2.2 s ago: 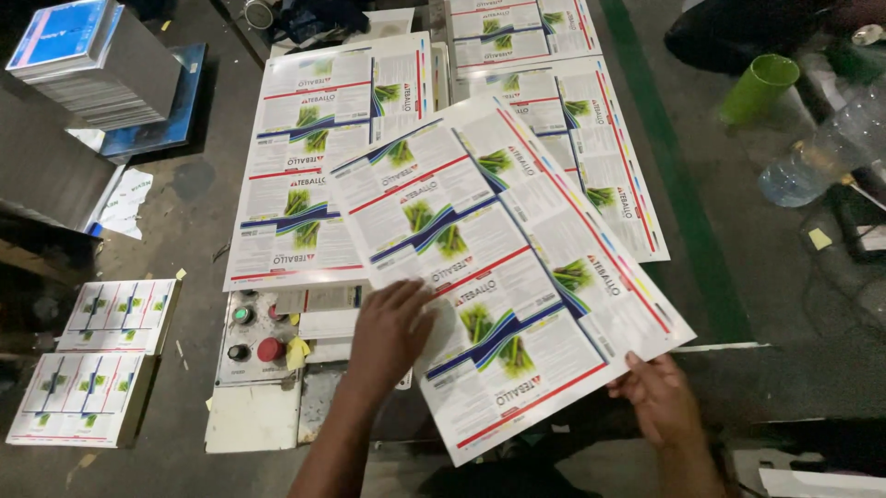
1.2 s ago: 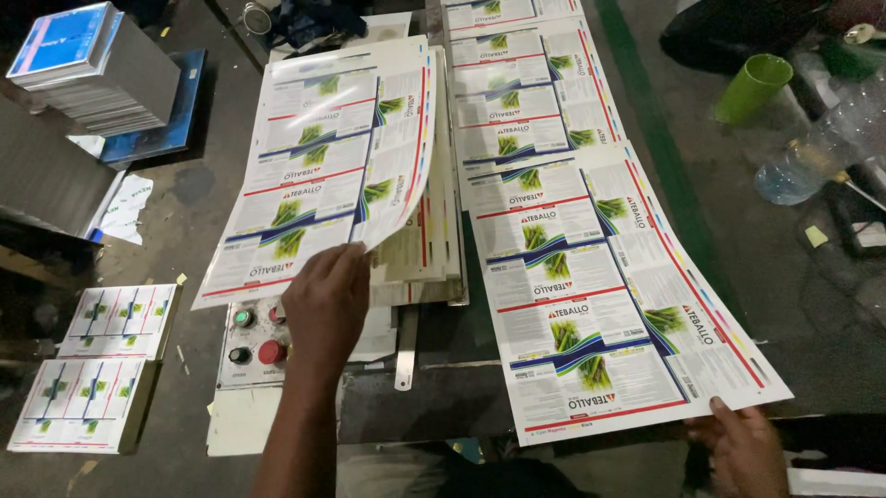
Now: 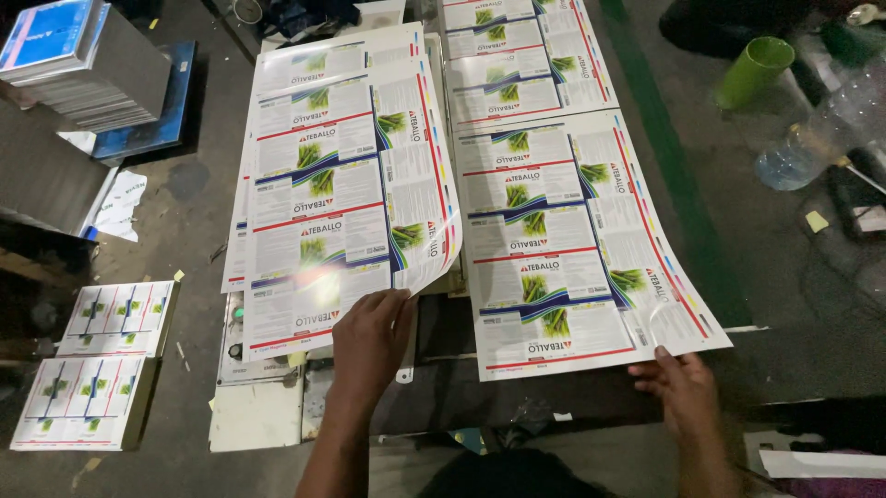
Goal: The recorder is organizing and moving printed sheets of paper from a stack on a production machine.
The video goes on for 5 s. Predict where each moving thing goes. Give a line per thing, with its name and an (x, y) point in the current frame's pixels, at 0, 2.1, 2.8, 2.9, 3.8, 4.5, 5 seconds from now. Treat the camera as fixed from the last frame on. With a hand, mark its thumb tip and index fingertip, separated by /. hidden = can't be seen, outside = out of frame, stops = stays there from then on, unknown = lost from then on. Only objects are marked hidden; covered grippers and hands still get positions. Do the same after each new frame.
printed label sheet: (574, 238) (529, 83) (529, 83) (529, 83) (529, 83) hidden hidden
printed label sheet: (346, 208) hidden (561, 266) (556, 265) (546, 225) (475, 19) (475, 19)
printed label sheet: (330, 59) (330, 59) (330, 59) (330, 59) (330, 59) (317, 153) (403, 226)
left hand: (412, 304)/(407, 296) (242, 337)/(226, 346) (250, 334)/(234, 342) (249, 335)/(234, 341) (372, 273)/(340, 240) (346, 252)/(344, 245) (499, 346)/(492, 319)

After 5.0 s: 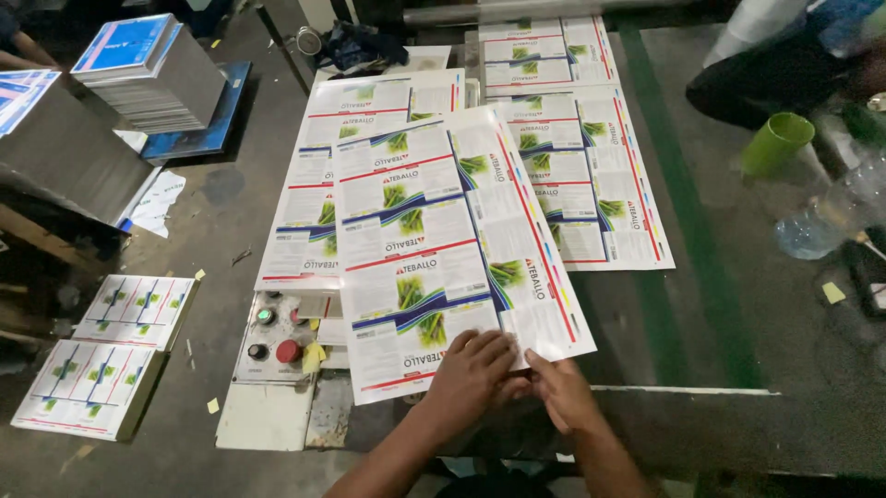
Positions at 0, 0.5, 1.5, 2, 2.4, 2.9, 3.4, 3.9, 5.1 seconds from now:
printed label sheet: (443, 249) (569, 256) (603, 281) (580, 240) (584, 96) stops
printed label sheet: (316, 187) (316, 187) (389, 190) (392, 201) (394, 202) (454, 252) (550, 269) (602, 286) (591, 233)
printed label sheet: hidden hidden (394, 90) (394, 90) (394, 90) (394, 90) (394, 90) (394, 170) (432, 188)
left hand: (514, 377)/(509, 349) (420, 303)/(395, 257) (409, 292)/(406, 287) (412, 309)/(409, 301) (409, 316)/(406, 304) (518, 388)/(511, 358) (410, 302)/(397, 272) (404, 301)/(393, 281) (410, 309)/(405, 303)
right hand: (534, 353)/(524, 343) (655, 373)/(651, 362) (694, 422)/(691, 411) (651, 364)/(649, 358) (636, 352)/(636, 339) (533, 365)/(514, 358) (643, 379)/(636, 372) (688, 413)/(685, 407) (654, 365)/(651, 360)

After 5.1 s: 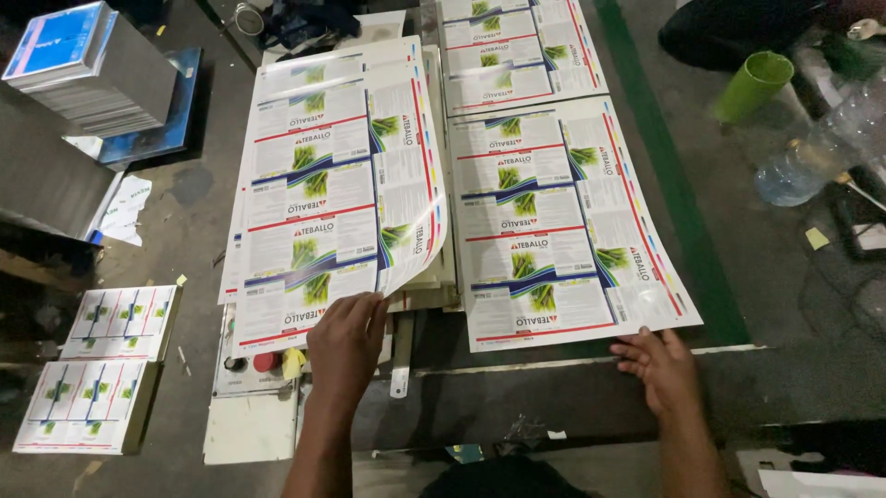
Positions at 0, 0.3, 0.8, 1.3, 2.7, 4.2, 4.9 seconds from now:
printed label sheet: (556, 219) (555, 175) (555, 175) (555, 175) (555, 175) (555, 175) hidden
printed label sheet: (339, 208) (369, 241) (436, 268) (553, 271) (566, 250) (512, 83) (512, 83)
printed label sheet: (330, 69) (330, 69) (330, 69) (330, 69) (335, 221) (538, 264) (587, 275)
printed label sheet: hidden hidden hidden hidden (325, 72) (325, 72) (330, 171)
left hand: (386, 305)/(380, 299) (448, 331)/(443, 323) (470, 347)/(461, 326) (394, 293)/(367, 255) (407, 309)/(403, 303) (391, 286)/(378, 258) (371, 271)/(367, 261)
right hand: (643, 329)/(640, 323) (592, 352)/(590, 333) (560, 346)/(551, 340) (680, 357)/(673, 346) (656, 362)/(653, 355) (672, 355)/(666, 348) (711, 388)/(704, 381)

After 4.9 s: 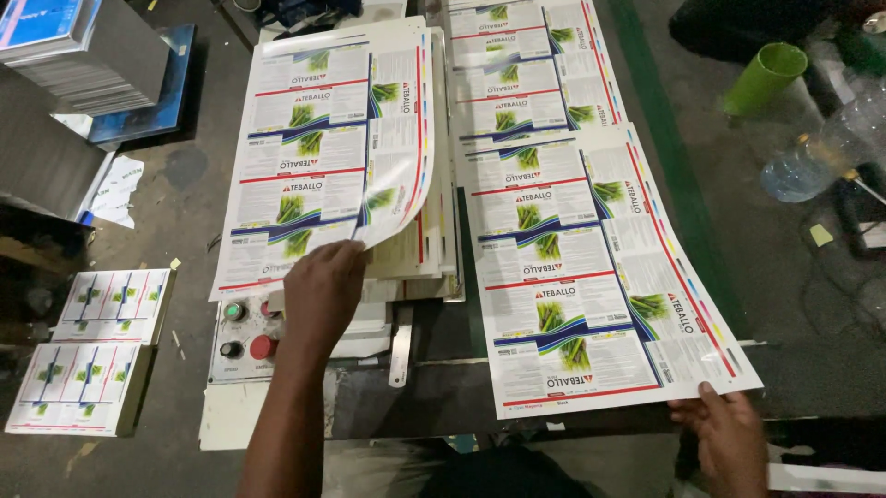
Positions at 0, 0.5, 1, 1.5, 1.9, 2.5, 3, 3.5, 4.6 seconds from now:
printed label sheet: (588, 270) (578, 270) (563, 232) (527, 74) stops
printed label sheet: (330, 159) (334, 205) (336, 215) (379, 241) (429, 252) (563, 263) (584, 273) (580, 270) (508, 63)
printed label sheet: (404, 249) (404, 249) (404, 249) (404, 249) (404, 249) (404, 249) (325, 161) (339, 192) (378, 237)
left hand: (370, 261)/(366, 252) (399, 304)/(396, 300) (413, 305)/(405, 308) (472, 338)/(466, 326) (500, 362)/(494, 337) (398, 288)/(369, 251) (362, 252)/(356, 245) (407, 295)/(402, 291) (485, 343)/(476, 335)
right hand: (708, 385)/(700, 378) (690, 382)/(682, 376) (662, 343)/(657, 337) (590, 359)/(590, 341) (561, 351)/(549, 344) (687, 364)/(681, 351) (703, 385)/(695, 379) (697, 387)/(690, 380) (581, 356)/(574, 336)

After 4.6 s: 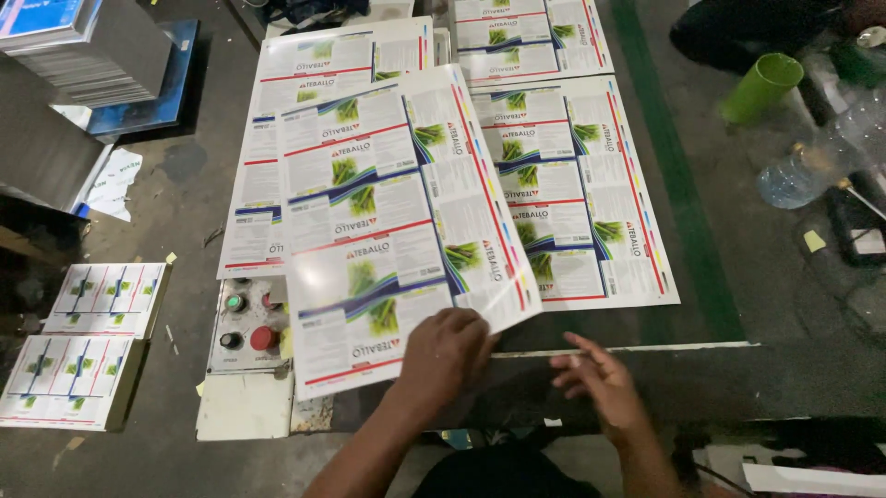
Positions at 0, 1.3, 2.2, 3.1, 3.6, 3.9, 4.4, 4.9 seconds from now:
printed label sheet: (395, 228) (598, 273) (581, 263) (553, 71) stops
printed label sheet: (325, 62) (325, 62) (353, 187) (414, 239) (501, 277) (556, 273) (607, 274) (603, 273)
printed label sheet: hidden hidden (341, 55) (341, 55) (341, 55) (341, 55) (346, 144) (366, 169)
left hand: (490, 340)/(481, 332) (403, 280)/(389, 254) (407, 290)/(403, 280) (512, 360)/(511, 343) (454, 308)/(451, 288) (396, 269)/(383, 241) (384, 272)/(376, 248) (400, 277)/(396, 270)
right hand: (582, 357)/(575, 337) (714, 390)/(705, 384) (690, 382)/(683, 376) (563, 365)/(550, 345) (631, 354)/(622, 345) (689, 370)/(684, 359) (724, 390)/(719, 381) (714, 391)/(707, 382)

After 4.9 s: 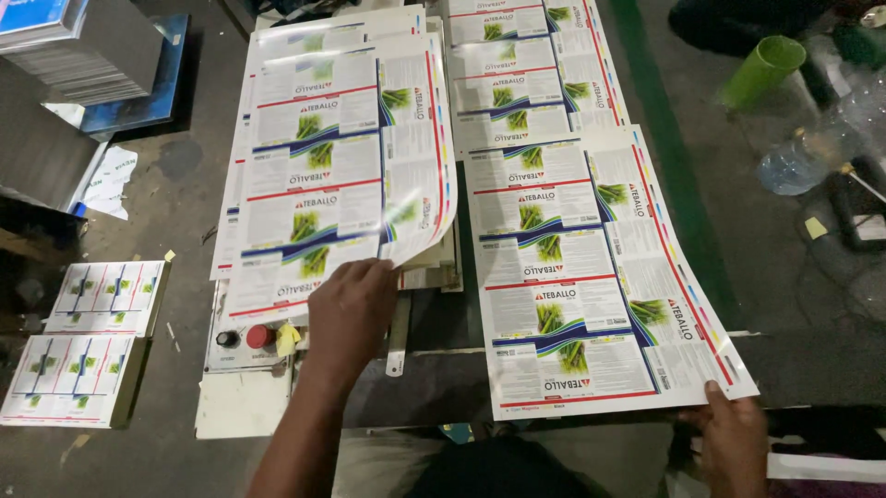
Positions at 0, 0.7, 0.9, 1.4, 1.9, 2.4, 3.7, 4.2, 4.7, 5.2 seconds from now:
printed label sheet: (592, 270) (565, 233) (538, 67) stops
printed label sheet: (339, 173) (340, 206) (339, 208) (424, 272) (525, 272) (586, 270) (569, 242) (558, 177) stops
printed label sheet: (330, 30) (330, 30) (330, 30) (330, 30) (330, 30) (330, 30) (339, 201) (365, 223) (444, 246) (569, 257)
left hand: (393, 276)/(389, 270) (407, 298)/(402, 293) (405, 306)/(401, 294) (524, 378)/(511, 358) (398, 281)/(392, 264) (390, 281)/(372, 251) (405, 297)/(399, 294) (457, 326)/(450, 318) (487, 347)/(478, 318) (405, 286)/(372, 244)
right hand: (711, 381)/(705, 372) (669, 333)/(668, 327) (662, 344)/(671, 329) (546, 361)/(532, 349) (667, 354)/(659, 339) (724, 380)/(710, 370) (670, 354)/(665, 346) (602, 356)/(599, 336) (576, 346)/(563, 338) (684, 370)/(677, 359)

